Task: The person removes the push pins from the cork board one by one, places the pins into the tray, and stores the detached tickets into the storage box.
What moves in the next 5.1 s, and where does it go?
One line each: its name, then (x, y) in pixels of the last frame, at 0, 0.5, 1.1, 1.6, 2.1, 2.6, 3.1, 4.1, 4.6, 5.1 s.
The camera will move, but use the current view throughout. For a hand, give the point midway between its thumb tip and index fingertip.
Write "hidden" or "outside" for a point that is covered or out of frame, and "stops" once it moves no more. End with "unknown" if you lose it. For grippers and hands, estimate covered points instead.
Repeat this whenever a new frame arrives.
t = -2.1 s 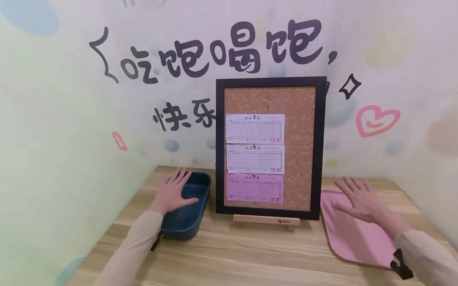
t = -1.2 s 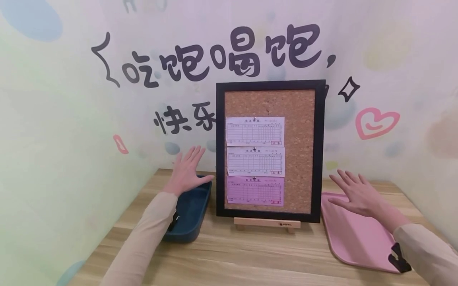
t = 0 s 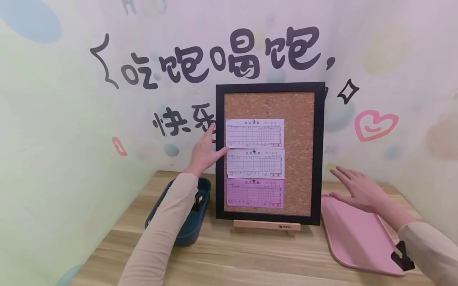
right hand: (329, 183) (330, 168) (306, 154) (287, 139) (275, 131) (268, 129) (263, 125) (254, 122) stops

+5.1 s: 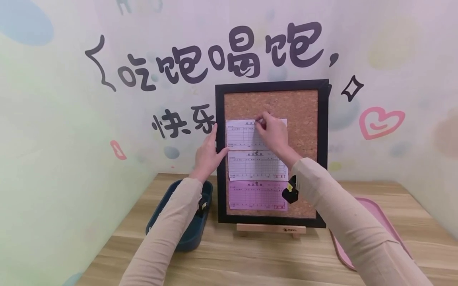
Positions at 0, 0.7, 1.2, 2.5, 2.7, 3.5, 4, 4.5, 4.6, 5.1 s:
small dark push pin: (256, 121) (256, 121) (256, 121) (256, 121) (256, 121) (255, 122) (255, 122) (260, 126) (261, 127) (265, 134)
right hand: (256, 121) (256, 121) (256, 121) (257, 122) (256, 123) (256, 123) (256, 123) (260, 128) (262, 129) (267, 135)

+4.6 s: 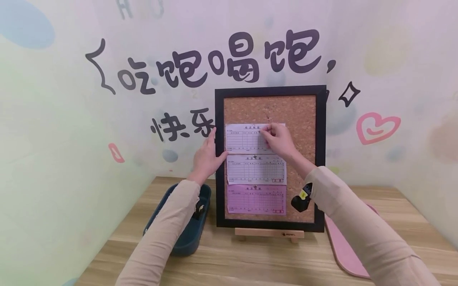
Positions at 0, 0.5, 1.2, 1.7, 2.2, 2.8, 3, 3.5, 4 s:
white paper ticket: (255, 139) (255, 139) (255, 139) (255, 139) (256, 140) (247, 136) (242, 137) (221, 152) (201, 174)
small dark push pin: (260, 131) (264, 138) (265, 140) (265, 140) (264, 140) (277, 153) (282, 161) (298, 181) (317, 197)
left hand: (221, 140) (227, 132) (230, 129) (228, 129) (229, 129) (219, 132) (212, 136) (191, 153) (173, 180)
right hand: (261, 132) (266, 139) (265, 142) (265, 141) (265, 142) (276, 154) (282, 162) (298, 183) (318, 199)

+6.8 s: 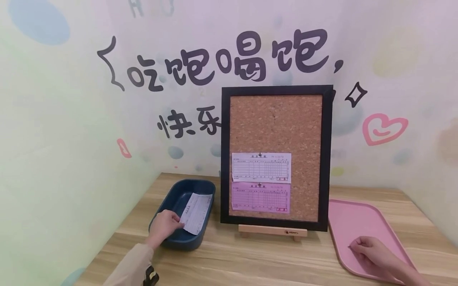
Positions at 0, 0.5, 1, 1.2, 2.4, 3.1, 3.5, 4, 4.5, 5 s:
left hand: (182, 223) (180, 227) (182, 218) (186, 211) (223, 171) (228, 164) stops

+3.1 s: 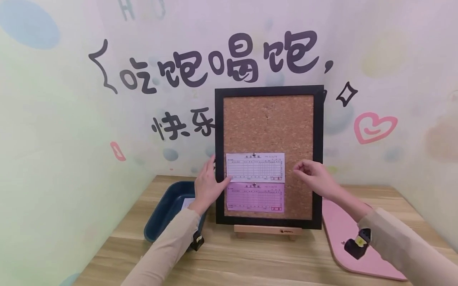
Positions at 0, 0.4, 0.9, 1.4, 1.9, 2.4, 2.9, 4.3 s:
right hand: (292, 173) (281, 165) (266, 159) (256, 155) stops

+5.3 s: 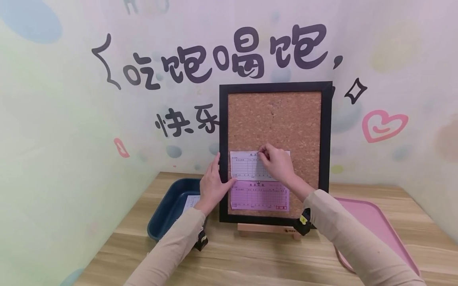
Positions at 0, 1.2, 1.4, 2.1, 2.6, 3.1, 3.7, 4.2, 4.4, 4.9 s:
small dark push pin: (258, 153) (259, 153) (259, 153) (271, 159) (273, 163) (272, 165) stops
left hand: (227, 165) (227, 165) (227, 165) (226, 164) (227, 154) (237, 151) (238, 157) (235, 155) (235, 155) (226, 154)
right hand: (258, 153) (259, 154) (259, 154) (271, 160) (274, 165) (273, 167) stops

